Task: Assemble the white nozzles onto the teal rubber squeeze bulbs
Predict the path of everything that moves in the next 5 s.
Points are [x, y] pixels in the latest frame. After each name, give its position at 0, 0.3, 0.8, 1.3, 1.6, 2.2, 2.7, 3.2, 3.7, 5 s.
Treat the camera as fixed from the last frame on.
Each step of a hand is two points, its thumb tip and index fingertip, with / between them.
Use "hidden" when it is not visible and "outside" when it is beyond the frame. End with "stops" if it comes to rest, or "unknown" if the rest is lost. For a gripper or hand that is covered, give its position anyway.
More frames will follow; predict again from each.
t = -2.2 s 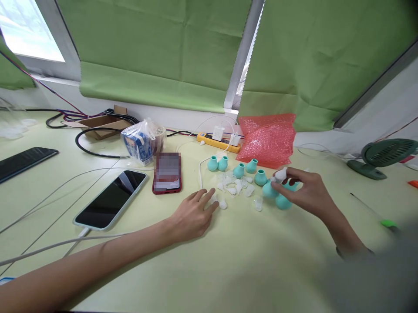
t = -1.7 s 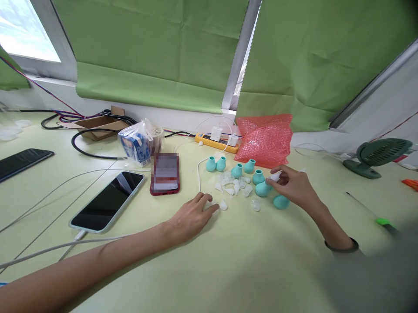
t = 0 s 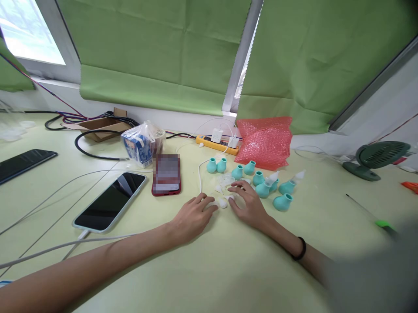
clear plastic connector tube: hidden hidden [227, 211] [225, 212] [224, 216] [223, 221] [224, 222] [224, 221] [226, 224] [249, 202]
left hand: [209, 212]/[217, 209] [210, 211]/[215, 209] [207, 194]/[212, 190] [211, 197]/[211, 197] [218, 217]/[220, 218] [214, 222]/[222, 217] [210, 227]/[222, 221] [216, 226]/[223, 209] [216, 222]/[219, 206] [219, 170]/[215, 163]
right hand: [232, 198]/[227, 190] [226, 187]/[216, 183] [224, 208]/[223, 200] [225, 217]/[220, 208] [223, 220]/[220, 214] [221, 223]/[223, 223] [221, 221]/[223, 223] [224, 224]/[224, 218] [225, 219]/[225, 222] [248, 205]/[248, 193]

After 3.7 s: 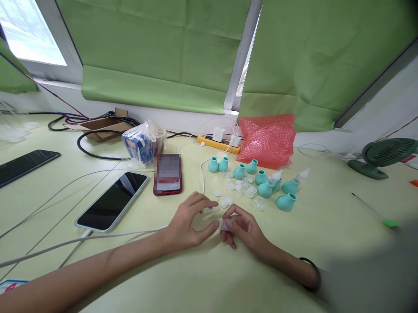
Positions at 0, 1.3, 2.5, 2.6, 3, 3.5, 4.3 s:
teal rubber squeeze bulb: [214, 165] [216, 165] [213, 227] [213, 227] [214, 229] [214, 232] [205, 216]
clear plastic connector tube: [227, 224] [251, 202] [232, 225] [232, 225] [231, 226] [230, 228] [221, 209]
left hand: [217, 222]/[220, 206] [220, 169]/[217, 162] [226, 235]/[228, 226] [227, 236]/[228, 227] [226, 234]/[223, 229] [226, 238]/[228, 225] [220, 217]/[218, 211]
right hand: [226, 219]/[227, 222] [250, 204]/[250, 193] [236, 231]/[233, 224] [236, 232]/[231, 224] [231, 234]/[232, 235] [230, 232]/[227, 232] [234, 205]/[232, 199]

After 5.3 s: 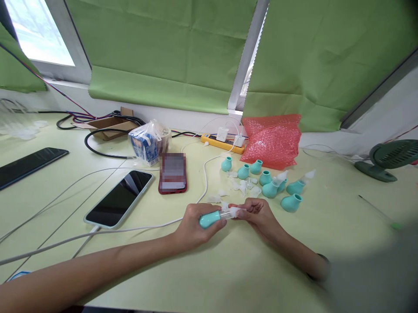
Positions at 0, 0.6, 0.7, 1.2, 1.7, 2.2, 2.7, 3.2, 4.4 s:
teal rubber squeeze bulb: [210, 219] [210, 222] [210, 223] [211, 223] [219, 170] stops
clear plastic connector tube: [225, 214] [227, 215] [227, 216] [227, 215] [224, 159] stops
white cone nozzle: [235, 212] [239, 211] [238, 212] [237, 210] [228, 151] [222, 153] stops
left hand: [225, 221]/[224, 216] [227, 225]/[229, 213] [226, 226]/[228, 212] [225, 224]/[227, 212] [217, 221]/[227, 211] [220, 234]/[227, 234] [222, 234]/[230, 209] [221, 224]/[230, 201] [221, 221]/[231, 203]
right hand: [236, 214]/[245, 215] [239, 216]/[238, 212] [238, 214]/[235, 214] [236, 211]/[231, 213] [225, 151]/[230, 161] [224, 156]/[227, 150] [236, 192]/[230, 189] [235, 201]/[232, 195] [238, 205]/[231, 204]

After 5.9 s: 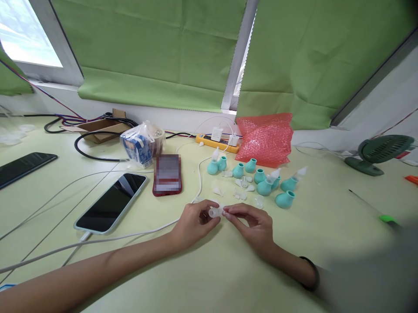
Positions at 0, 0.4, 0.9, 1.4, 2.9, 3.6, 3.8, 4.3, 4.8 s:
left hand: [218, 218]/[219, 209] [221, 219]/[222, 212] [220, 216]/[221, 210] [221, 217]/[222, 210] [220, 215]/[220, 211] [221, 219]/[227, 212] [223, 222]/[226, 215] [224, 218]/[228, 213] [223, 217]/[228, 210]

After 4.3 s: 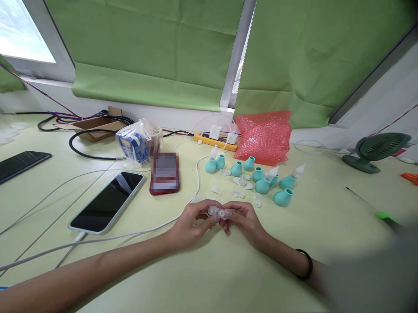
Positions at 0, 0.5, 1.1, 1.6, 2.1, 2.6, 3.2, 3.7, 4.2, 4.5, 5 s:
teal rubber squeeze bulb: [282, 197] [282, 197] [282, 197] [282, 197] [275, 201] [230, 220] [232, 222] [233, 224] [232, 225] [193, 224] [201, 218]
clear plastic connector tube: [215, 212] [215, 210] [214, 217] [214, 207] [216, 205] [209, 207] [216, 216] [215, 218] [216, 211] [195, 201] [214, 208]
left hand: [221, 217]/[225, 212] [220, 216]/[225, 209] [222, 216]/[223, 217] [216, 204]/[219, 204] [215, 207]/[220, 195] [215, 212]/[217, 198] [220, 220]/[219, 215] [222, 222]/[225, 216] [224, 222]/[225, 215] [202, 203]/[205, 204] [213, 215]/[218, 206]
right hand: [224, 212]/[219, 214] [223, 216]/[221, 211] [216, 228]/[217, 217] [280, 194]/[287, 183] [266, 208]/[267, 196] [221, 222]/[223, 220] [227, 223]/[224, 220] [223, 230]/[223, 228] [218, 235]/[214, 222] [217, 198]/[218, 185] [213, 191]/[212, 188]

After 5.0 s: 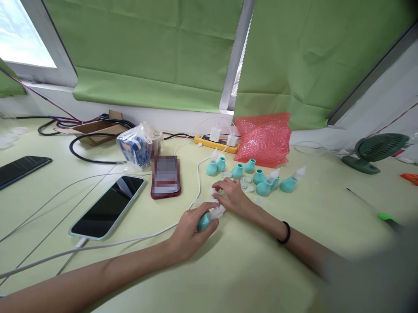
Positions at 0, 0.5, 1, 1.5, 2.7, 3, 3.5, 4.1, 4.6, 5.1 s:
teal rubber squeeze bulb: [204, 222] [198, 220] [201, 223] [199, 221] [215, 181] stops
clear plastic connector tube: [216, 211] [212, 212] [212, 216] [209, 214] [218, 173] stops
white cone nozzle: [214, 191] [224, 209] [220, 213] [216, 211] [220, 166] stops
small clear plastic fitting: hidden hidden hidden hidden hidden [225, 177] [220, 218] [217, 212] [216, 210] [215, 208]
left hand: [216, 219]/[220, 210] [216, 217]/[217, 210] [219, 220]/[219, 211] [216, 217]/[218, 213] [204, 205]/[208, 212] [205, 207]/[209, 210] [218, 221]/[221, 216] [215, 217]/[216, 209] [216, 213]/[216, 209] [214, 208]/[215, 206]
right hand: [215, 194]/[213, 191] [229, 211]/[223, 210] [225, 214]/[217, 214] [220, 214]/[213, 211] [230, 179]/[226, 173] [228, 180]/[229, 178] [225, 219]/[221, 214] [223, 201]/[219, 201] [219, 210]/[213, 210] [217, 215]/[210, 204]

